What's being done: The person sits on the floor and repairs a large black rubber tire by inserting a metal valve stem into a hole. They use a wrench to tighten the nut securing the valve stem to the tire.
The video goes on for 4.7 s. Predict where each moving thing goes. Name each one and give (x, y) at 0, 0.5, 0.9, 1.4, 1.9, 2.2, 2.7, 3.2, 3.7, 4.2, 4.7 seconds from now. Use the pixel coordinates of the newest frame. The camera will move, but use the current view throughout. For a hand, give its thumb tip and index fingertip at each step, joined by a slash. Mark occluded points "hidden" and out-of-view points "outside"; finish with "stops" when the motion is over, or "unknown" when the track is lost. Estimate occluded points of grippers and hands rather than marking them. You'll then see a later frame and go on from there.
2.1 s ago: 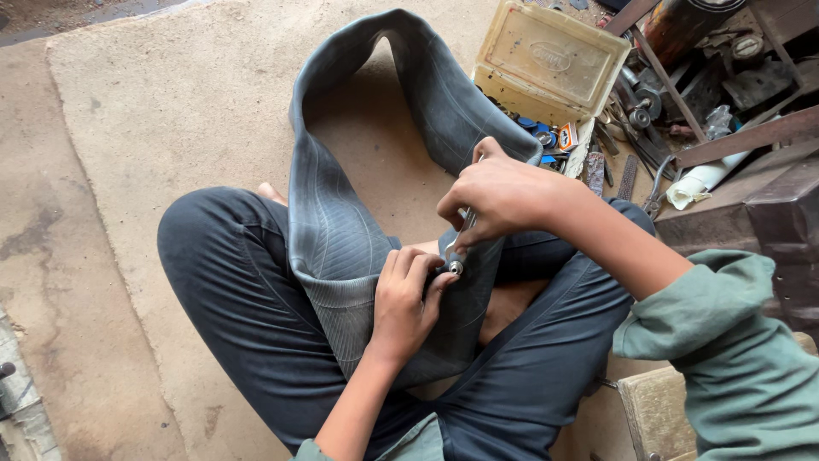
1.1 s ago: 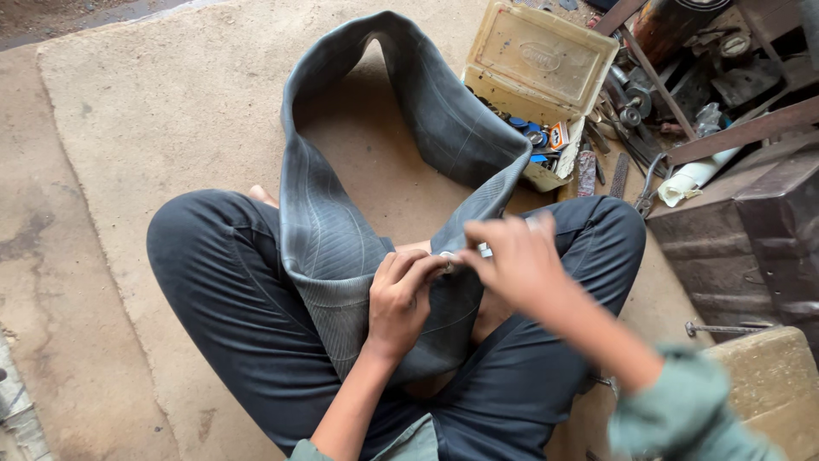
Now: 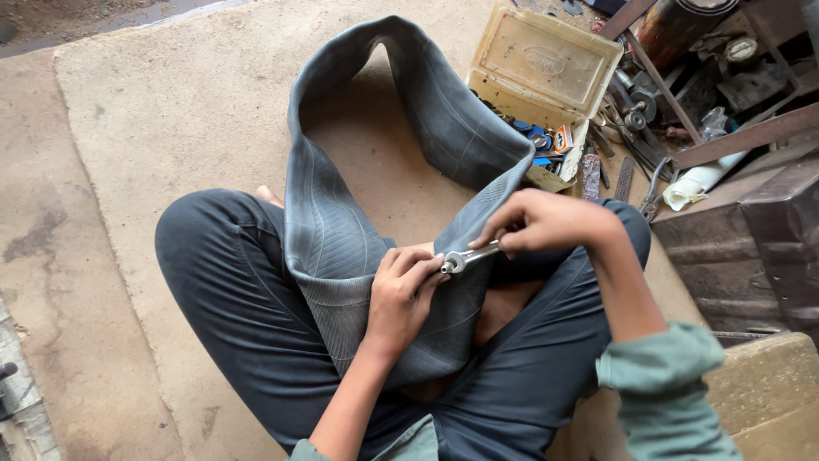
silver open-end wrench: (486, 250) (463, 309) (518, 307) (484, 255) (441, 305) (472, 330) (488, 257) (470, 241) (468, 242) (450, 317) (518, 296)
left hand: (443, 275)/(442, 258) (433, 277)/(437, 266) (444, 284)/(440, 266) (438, 269)/(439, 259) (428, 267)/(433, 254) (431, 271)/(433, 258) (437, 273)/(437, 263) (438, 272)/(435, 264) (438, 273)/(432, 268) (428, 272)/(433, 259) (435, 271)/(435, 258)
right hand: (507, 248)/(477, 243) (470, 329)/(464, 297) (531, 325)/(513, 296) (493, 257)/(475, 256) (437, 333)/(447, 289) (476, 360)/(476, 315) (502, 260)/(483, 253) (477, 243)/(468, 243) (474, 247)/(467, 236) (439, 329)/(434, 312) (533, 302)/(518, 290)

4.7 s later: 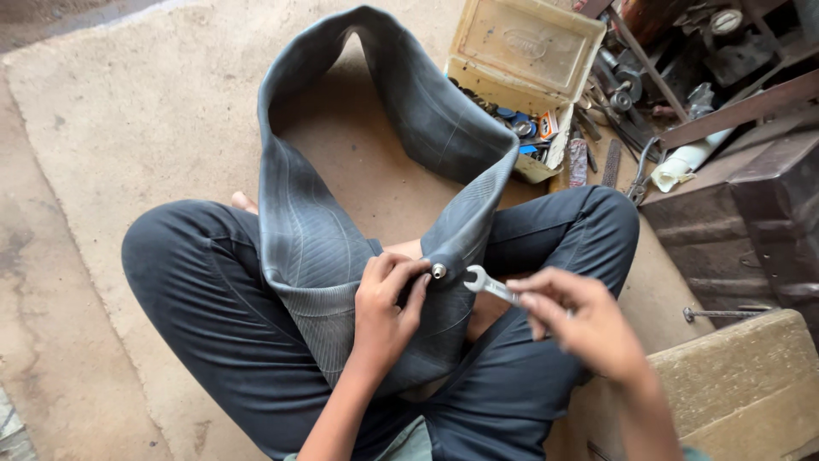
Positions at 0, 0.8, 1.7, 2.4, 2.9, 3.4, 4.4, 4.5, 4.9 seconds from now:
silver open-end wrench: (509, 296) (469, 242) (448, 330) (485, 255) (463, 236) (458, 232) (445, 235) (449, 234) (441, 236)
right hand: (525, 302)/(509, 289) (476, 241)/(462, 243) (444, 361)/(456, 310) (500, 258)/(472, 250) (476, 227)/(461, 233) (467, 224)/(456, 229) (454, 238)/(449, 231) (460, 239)/(449, 232) (448, 236)/(441, 236)

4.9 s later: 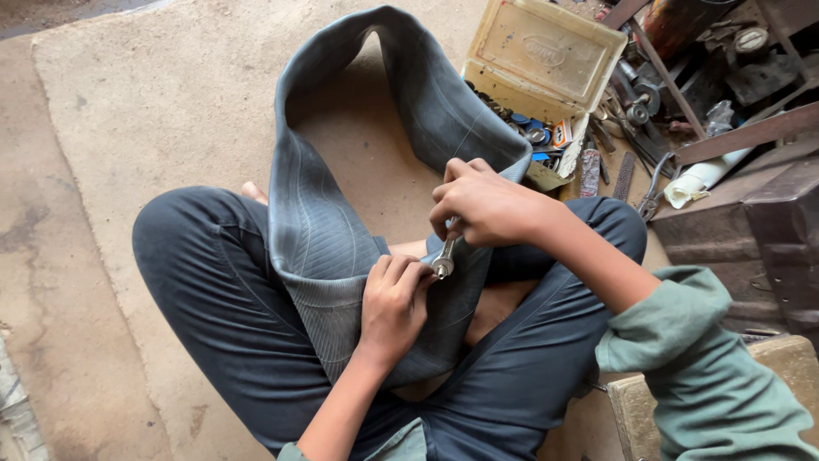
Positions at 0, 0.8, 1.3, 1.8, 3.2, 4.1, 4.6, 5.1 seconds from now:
silver open-end wrench: (450, 241) (457, 320) (481, 267) (461, 243) (488, 264) (450, 313) (484, 292) (481, 253)
left hand: (429, 278)/(427, 273) (436, 280)/(435, 265) (432, 283)/(432, 265) (431, 279)/(439, 259) (437, 276)/(439, 263) (427, 274)/(431, 262) (428, 273)/(432, 262) (433, 270)/(437, 261)
right hand: (457, 241)/(450, 241) (456, 333)/(459, 316) (490, 268)/(479, 265) (472, 237)/(465, 230) (499, 263)/(493, 255) (449, 310)/(453, 312) (490, 294)/(481, 295) (490, 252)/(486, 258)

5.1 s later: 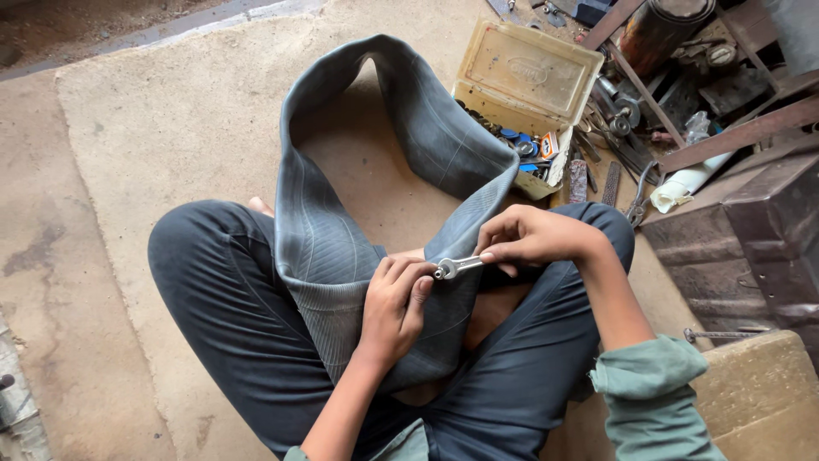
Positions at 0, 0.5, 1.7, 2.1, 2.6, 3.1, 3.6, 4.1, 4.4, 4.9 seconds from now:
silver open-end wrench: (477, 261) (466, 255) (432, 298) (484, 290) (479, 259) (462, 250) (457, 252) (459, 268) (450, 287) (433, 307)
right hand: (486, 259)/(483, 266) (471, 252)/(471, 254) (419, 318)/(409, 307) (489, 300)/(472, 275) (469, 272)/(449, 252) (461, 262)/(438, 253) (458, 263)/(437, 256) (450, 277)/(442, 258) (444, 287)/(443, 267) (419, 320)/(442, 283)

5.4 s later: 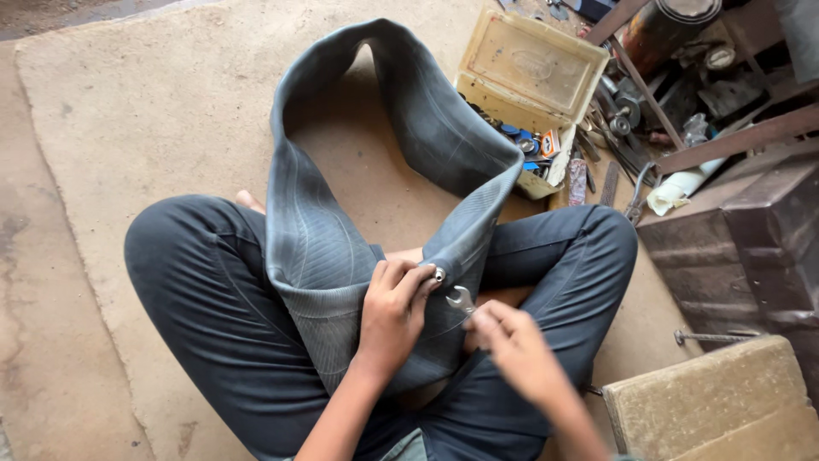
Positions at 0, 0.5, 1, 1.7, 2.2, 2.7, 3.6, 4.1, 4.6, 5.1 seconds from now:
silver open-end wrench: (479, 318) (479, 272) (465, 256) (476, 262) (457, 308) (431, 327) (506, 295) (489, 259) (476, 254) (475, 264)
right hand: (475, 315)/(466, 329) (472, 272)/(478, 272) (459, 257)/(478, 244) (457, 262)/(476, 254) (434, 344)/(465, 295) (412, 371)/(431, 311) (553, 302)/(531, 299) (524, 247)/(508, 253) (503, 236)/(491, 247) (505, 249)/(492, 254)

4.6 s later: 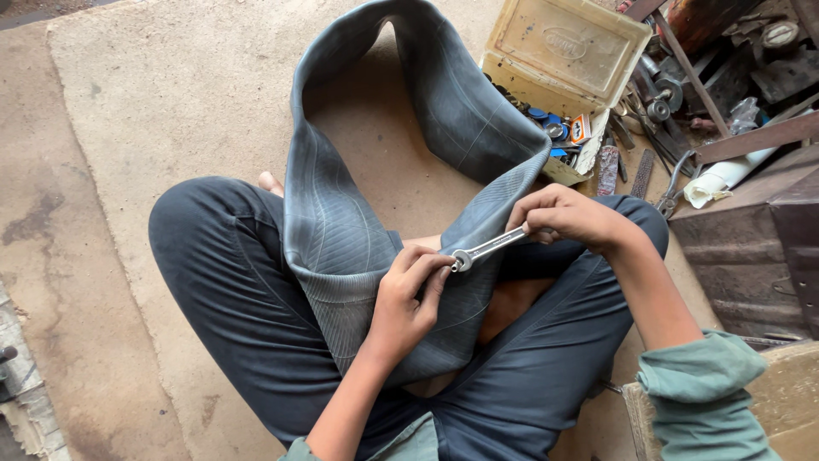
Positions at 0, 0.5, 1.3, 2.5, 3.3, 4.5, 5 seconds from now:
silver open-end wrench: (496, 243) (495, 253) (442, 313) (503, 256) (498, 246) (437, 296) (454, 330)
left hand: (446, 269)/(451, 260) (446, 274)/(453, 258) (442, 275)/(451, 262) (440, 272)/(449, 264) (442, 278)/(446, 258) (428, 277)/(445, 256) (424, 270)/(437, 254)
right hand: (526, 226)/(513, 237) (527, 239)/(513, 244) (437, 344)/(416, 343) (530, 240)/(538, 263) (534, 223)/(527, 214) (419, 356)/(412, 344) (454, 340)/(449, 336)

